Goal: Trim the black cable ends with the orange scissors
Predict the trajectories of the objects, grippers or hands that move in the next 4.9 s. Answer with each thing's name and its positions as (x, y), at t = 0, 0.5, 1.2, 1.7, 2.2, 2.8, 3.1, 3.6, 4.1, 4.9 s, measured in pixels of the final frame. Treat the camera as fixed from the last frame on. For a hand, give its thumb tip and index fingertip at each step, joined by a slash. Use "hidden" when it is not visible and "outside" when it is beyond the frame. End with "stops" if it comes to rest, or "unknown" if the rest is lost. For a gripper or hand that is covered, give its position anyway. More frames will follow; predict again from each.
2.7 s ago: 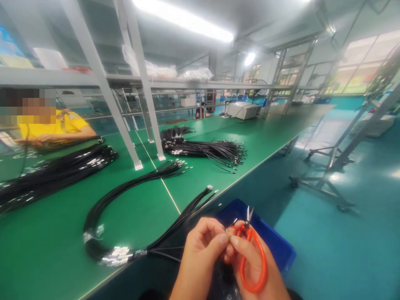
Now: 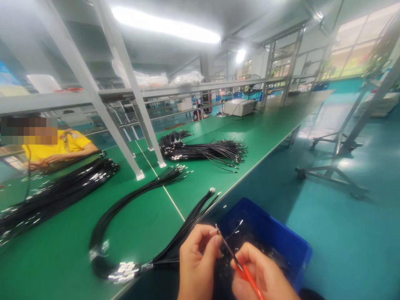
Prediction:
orange scissors: (239, 267) (241, 267) (246, 247) (252, 247) (251, 258) (244, 258) (246, 259) (250, 268) (273, 246) (230, 239)
black cable: (219, 235) (223, 237) (231, 241) (228, 240) (221, 238) (220, 239) (219, 238) (219, 238) (233, 240) hidden
left hand: (218, 234)/(220, 237) (221, 238)/(223, 241) (227, 241)/(231, 249) (225, 241)/(228, 248) (221, 238)/(219, 244) (219, 239)/(216, 244) (221, 239)/(217, 245) (219, 239)/(217, 241) (226, 242)/(233, 247) (192, 229)/(195, 233)

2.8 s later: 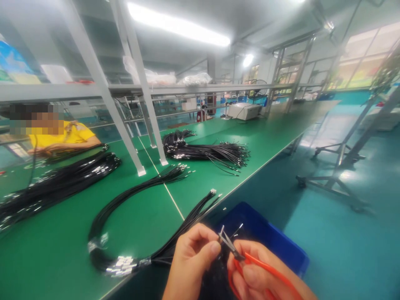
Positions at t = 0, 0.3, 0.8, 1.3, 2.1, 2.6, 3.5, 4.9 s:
orange scissors: (244, 261) (245, 263) (249, 271) (275, 251) (229, 241) (259, 243) (268, 256) (259, 252)
black cable: (220, 240) (219, 239) (219, 240) (233, 242) hidden hidden hidden hidden
black cable: hidden hidden hidden hidden (190, 218) (193, 237) (240, 258) (233, 245)
left hand: (220, 240)/(216, 245) (221, 240)/(216, 246) (219, 240)/(217, 243) (227, 244)/(233, 250) (191, 229)/(193, 233) (224, 223)/(220, 218) (243, 258)/(236, 266) (234, 236)/(232, 240)
right hand: (243, 270)/(229, 266) (228, 277)/(235, 263) (240, 295)/(239, 276) (269, 246)/(254, 233) (218, 227)/(222, 223) (243, 224)/(250, 224) (244, 238)/(253, 235) (238, 242)/(240, 241)

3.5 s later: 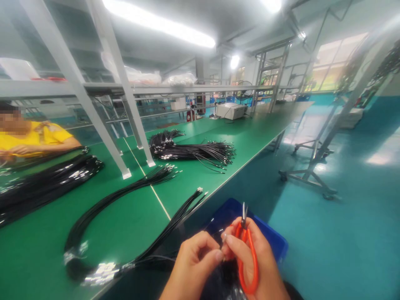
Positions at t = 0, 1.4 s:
orange scissors: (246, 245) (237, 243)
black cable: (222, 250) (214, 239)
left hand: (224, 250)/(219, 258) (214, 230)/(213, 234)
right hand: (225, 231)/(233, 227) (219, 235)/(221, 234)

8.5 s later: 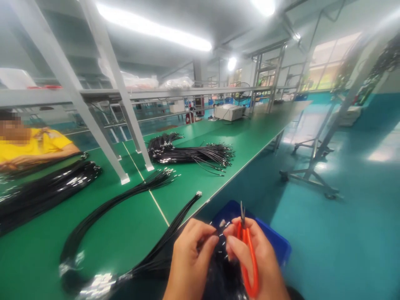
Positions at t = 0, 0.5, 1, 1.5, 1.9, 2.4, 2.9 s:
orange scissors: (246, 247) (245, 243) (233, 252) (235, 248) (234, 246) (230, 247) (231, 241)
black cable: (219, 233) (221, 242) (217, 244) (212, 241) (214, 240) (207, 240) (210, 239)
left hand: (216, 235)/(220, 243) (221, 248)/(221, 258) (218, 241)/(214, 246) (212, 236)/(211, 237) (215, 238)/(211, 244) (196, 239)/(205, 240) (209, 245)/(210, 254)
right hand: (227, 231)/(234, 222) (224, 229)/(233, 222) (215, 238)/(222, 236) (219, 238)/(220, 236) (219, 238)/(221, 236) (219, 235)/(222, 233) (212, 226)/(219, 223)

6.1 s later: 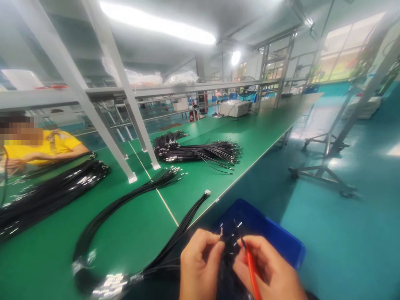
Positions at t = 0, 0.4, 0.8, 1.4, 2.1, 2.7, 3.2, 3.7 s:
orange scissors: (250, 262) (231, 252) (253, 260) (247, 265) (238, 248) (248, 267) (242, 269) (242, 271)
black cable: (221, 237) (225, 242) (218, 238) (222, 241) (221, 250) (218, 247) stops
left hand: (220, 241)/(223, 248) (224, 245)/(232, 258) (218, 240)/(218, 247) (220, 245)/(223, 254) (222, 251)/(222, 260) (220, 249)/(218, 257) stops
right hand: (233, 251)/(237, 239) (237, 238)/(227, 236) (236, 267)/(235, 257) (235, 279)/(232, 275) (220, 248)/(225, 228) (256, 278)/(232, 268) (248, 265)/(229, 275) (226, 280)/(230, 278)

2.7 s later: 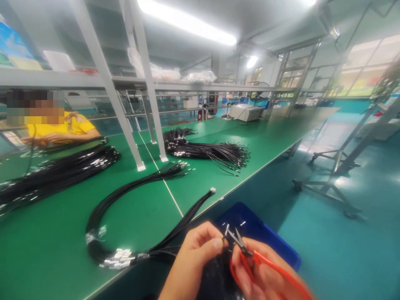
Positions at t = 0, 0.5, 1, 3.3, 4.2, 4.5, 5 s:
orange scissors: (251, 260) (245, 261) (244, 264) (269, 258) (290, 248) (269, 247) (260, 251)
black cable: (224, 238) (222, 238) (222, 239) (236, 233) hidden hidden hidden
black cable: hidden hidden hidden hidden (195, 208) (235, 231) (235, 246)
left hand: (226, 240)/(222, 248) (223, 239)/(221, 247) (223, 241)/(220, 248) (231, 240)/(235, 249) (194, 217)/(200, 217) (229, 229)/(234, 232) (238, 253)/(229, 254)
right hand: (260, 269)/(234, 260) (251, 258)/(231, 266) (230, 267)/(230, 269) (273, 255)/(253, 244) (267, 223)/(268, 218) (249, 228)/(255, 222) (238, 232)/(245, 226)

